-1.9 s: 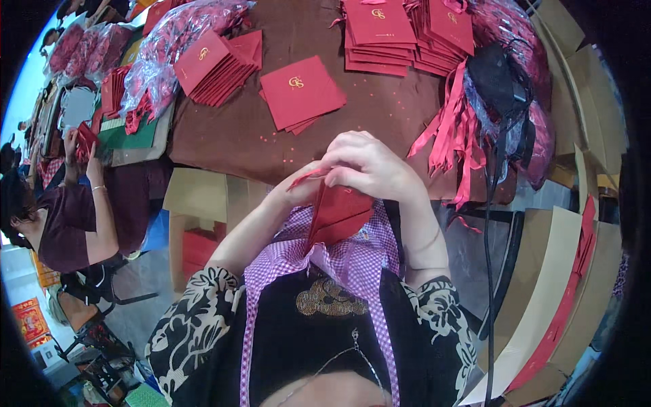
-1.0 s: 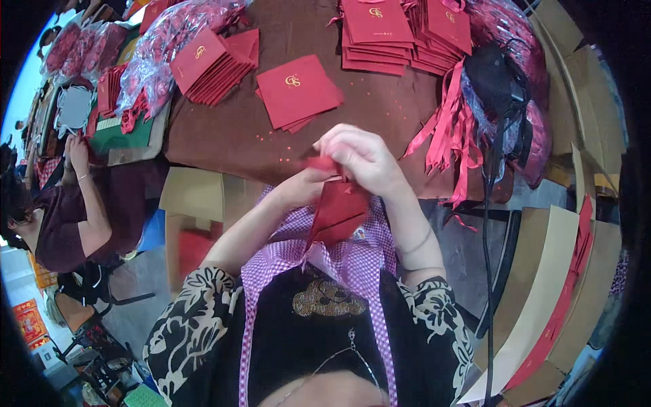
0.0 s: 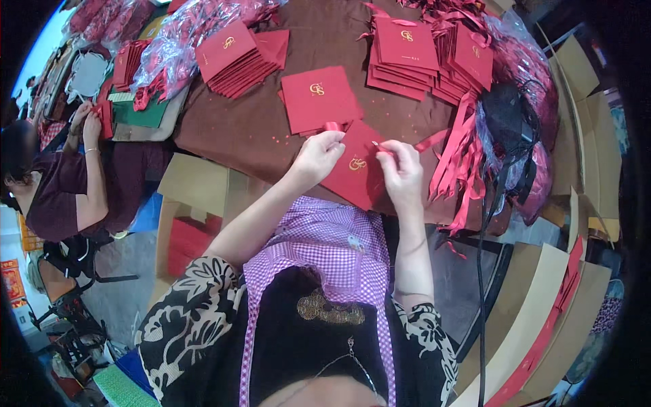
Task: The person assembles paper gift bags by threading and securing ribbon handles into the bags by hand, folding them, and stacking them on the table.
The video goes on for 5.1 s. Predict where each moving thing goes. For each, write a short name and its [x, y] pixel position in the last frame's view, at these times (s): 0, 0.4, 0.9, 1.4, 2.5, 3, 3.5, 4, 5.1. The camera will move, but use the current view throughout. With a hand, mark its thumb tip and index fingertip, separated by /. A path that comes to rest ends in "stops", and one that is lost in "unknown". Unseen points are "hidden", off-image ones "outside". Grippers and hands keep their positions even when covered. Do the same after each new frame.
red paper gift bag with gold logo: [361, 168] [356, 174] [358, 175] [367, 180] [352, 195] [360, 189] [349, 177] [351, 174] [364, 167]
red satin ribbon handle: [332, 127] [338, 131] [339, 131] [342, 138] hidden hidden hidden hidden hidden
red satin ribbon handle: [425, 143] [423, 147] [423, 146] [421, 148] [416, 162] [349, 140] [367, 164] [372, 159] [387, 149]
left hand: [341, 146]/[341, 137] [348, 150]/[347, 137] [349, 152]/[350, 141] [356, 165]/[363, 147] [343, 155]/[345, 159] [314, 133]/[316, 125] [327, 164]/[321, 158] [329, 162]/[317, 162] [327, 164]/[333, 156]
right hand: [381, 155]/[386, 150] [367, 152]/[371, 152] [368, 154]/[373, 153] [370, 155]/[376, 154] [374, 177]/[374, 173] [383, 158]/[382, 154] [434, 154]/[432, 152] [421, 190]/[423, 189] [410, 188]/[412, 183]

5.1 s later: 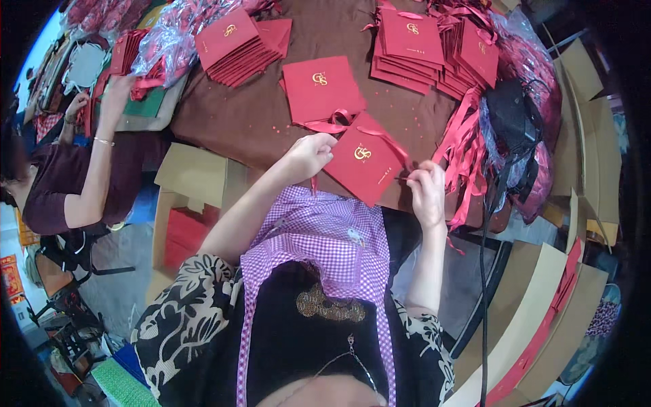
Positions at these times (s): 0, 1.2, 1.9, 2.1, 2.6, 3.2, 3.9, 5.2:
red paper gift bag with gold logo: [365, 159] [380, 143] [381, 136] [381, 135] [384, 140] [365, 201] [368, 198] [363, 212]
red satin ribbon handle: [389, 140] [395, 135] [395, 130] [389, 130] [393, 131] [370, 155] [366, 169] [366, 161]
left hand: [328, 155]/[333, 147] [349, 157]/[353, 143] [354, 161]/[360, 146] [359, 167]/[367, 151] [357, 164]/[362, 159] [355, 184]/[356, 182] [325, 145]/[325, 135] [360, 196]/[369, 189]
right hand: [411, 181]/[414, 176] [365, 165]/[368, 160] [365, 167]/[368, 165] [372, 165]/[376, 164] [369, 171]/[374, 159] [376, 186]/[376, 179] [379, 175]/[380, 176] [363, 169]/[366, 171]

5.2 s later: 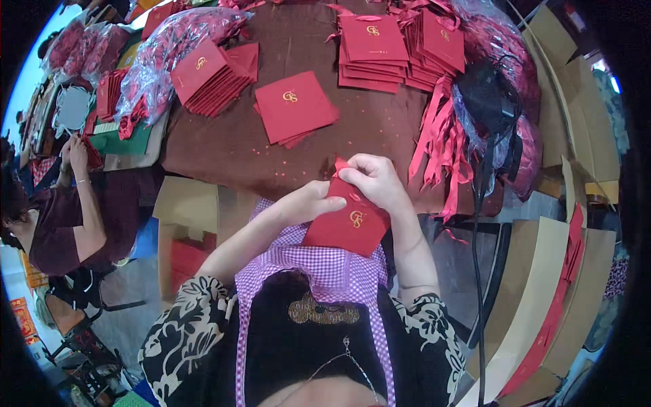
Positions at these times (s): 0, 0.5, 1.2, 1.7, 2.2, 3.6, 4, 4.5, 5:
red paper gift bag with gold logo: [350, 218] [337, 127] [376, 39] stops
red paper gift bag with gold logo: [296, 105] [296, 105] [296, 105] [296, 105] [302, 104] [349, 173] [344, 174] [346, 179] [351, 183]
red satin ribbon handle: [344, 168] [330, 91] [358, 32] [370, 10] [374, 14] stops
left hand: [344, 202]/[353, 194] [312, 101]/[324, 99] [367, 37]/[361, 18] [359, 32]/[354, 18] [290, 94]/[280, 86] [337, 157]/[336, 144] [340, 159]/[338, 144] [341, 161]/[340, 145] [340, 168]/[347, 151]
right hand: [343, 176]/[347, 177] [352, 179]/[350, 127] [383, 65]/[376, 46] [386, 72]/[387, 56] [424, 180]/[418, 165] [363, 156]/[364, 150] [354, 153]/[357, 154] [354, 155]/[359, 156] [355, 156]/[360, 161]

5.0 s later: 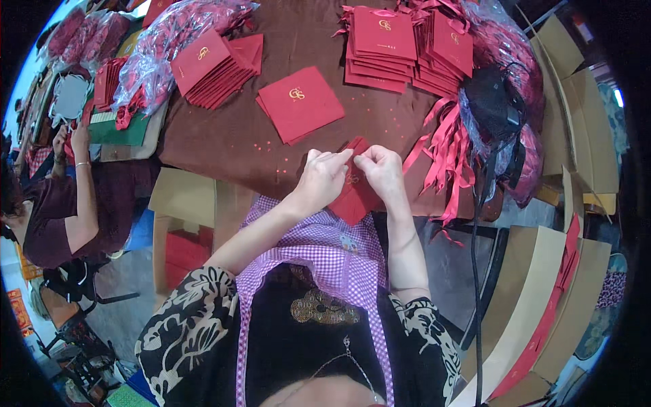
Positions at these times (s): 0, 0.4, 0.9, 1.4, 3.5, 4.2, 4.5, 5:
red paper gift bag with gold logo: [355, 185] [350, 190] [352, 187] [351, 192] [355, 167] [355, 166] [355, 167] [357, 160]
red satin ribbon handle: [412, 158] [408, 165] [413, 162] [414, 169] [360, 163] [371, 151] [372, 160] [354, 147]
left hand: [342, 169]/[350, 151] [344, 169]/[350, 151] [343, 159]/[351, 151] [343, 162]/[345, 158] [325, 160]/[320, 162] [326, 157]/[329, 153] [323, 167]/[326, 154] [324, 166]/[324, 155]
right hand: [357, 157]/[362, 161] [355, 159]/[362, 162] [357, 162]/[363, 163] [360, 162]/[360, 152] [372, 204]/[386, 191] [418, 180]/[419, 167] [404, 177]/[403, 171] [346, 174]/[348, 169]

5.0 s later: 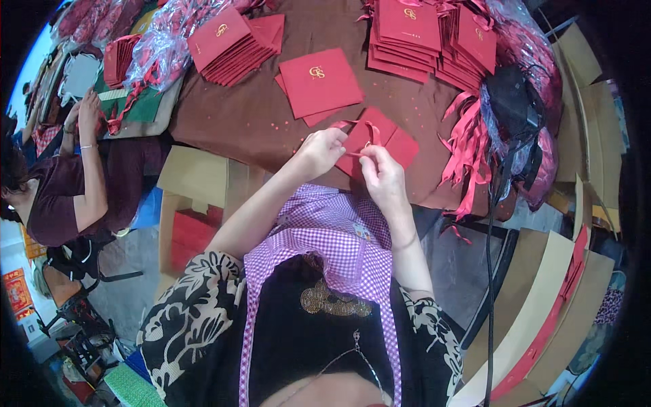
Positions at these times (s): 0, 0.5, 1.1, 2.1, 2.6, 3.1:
red paper gift bag with gold logo: [376, 146] [380, 143] [384, 140] stops
red satin ribbon handle: [373, 132] [379, 129] [372, 125] [360, 116] [367, 117] [360, 121]
left hand: [342, 150]/[342, 138] [346, 148]/[347, 136] [347, 152]/[352, 142] [350, 156]/[354, 135] [350, 153]/[356, 136] [351, 159]/[359, 145]

